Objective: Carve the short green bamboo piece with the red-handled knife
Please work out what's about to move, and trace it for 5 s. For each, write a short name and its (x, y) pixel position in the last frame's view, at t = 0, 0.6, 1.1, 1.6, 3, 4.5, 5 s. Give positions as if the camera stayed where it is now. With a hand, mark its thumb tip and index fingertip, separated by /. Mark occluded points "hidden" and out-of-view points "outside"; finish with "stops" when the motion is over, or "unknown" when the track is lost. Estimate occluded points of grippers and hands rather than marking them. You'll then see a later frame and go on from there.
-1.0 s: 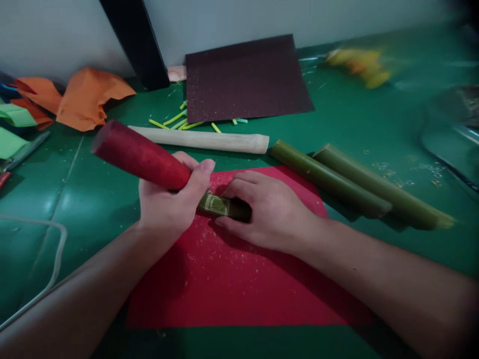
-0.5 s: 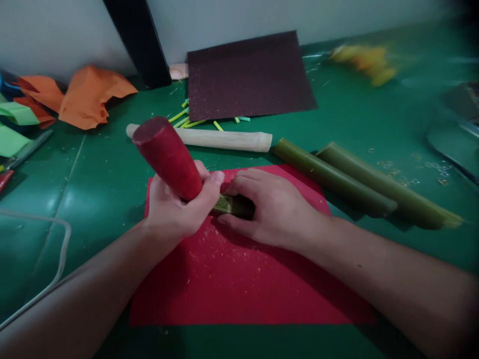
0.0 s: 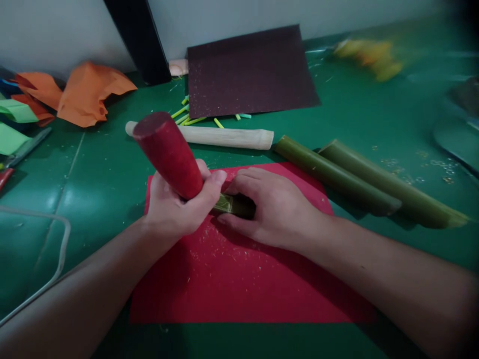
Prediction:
red-handled carving knife: (172, 160) (165, 161) (143, 157) (164, 159) (147, 158) (164, 160) (147, 156)
left hand: (223, 172)/(208, 197) (219, 171)/(206, 196) (214, 160)/(204, 184) (221, 168)/(209, 191) (217, 155)/(206, 181) (226, 172)/(209, 195) (221, 155)/(206, 179)

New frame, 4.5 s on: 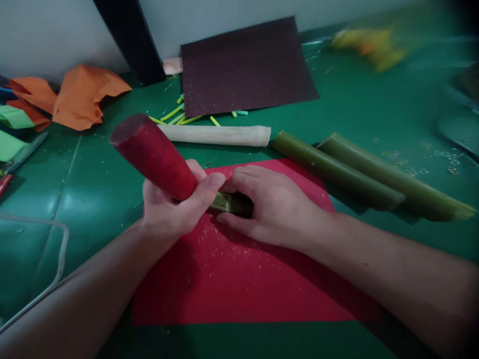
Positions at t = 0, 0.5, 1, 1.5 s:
red-handled carving knife: (158, 162) (140, 158) (149, 155) (162, 155)
left hand: (222, 171)/(206, 196) (216, 154)/(203, 179) (222, 158)/(206, 187) (222, 164)/(202, 198)

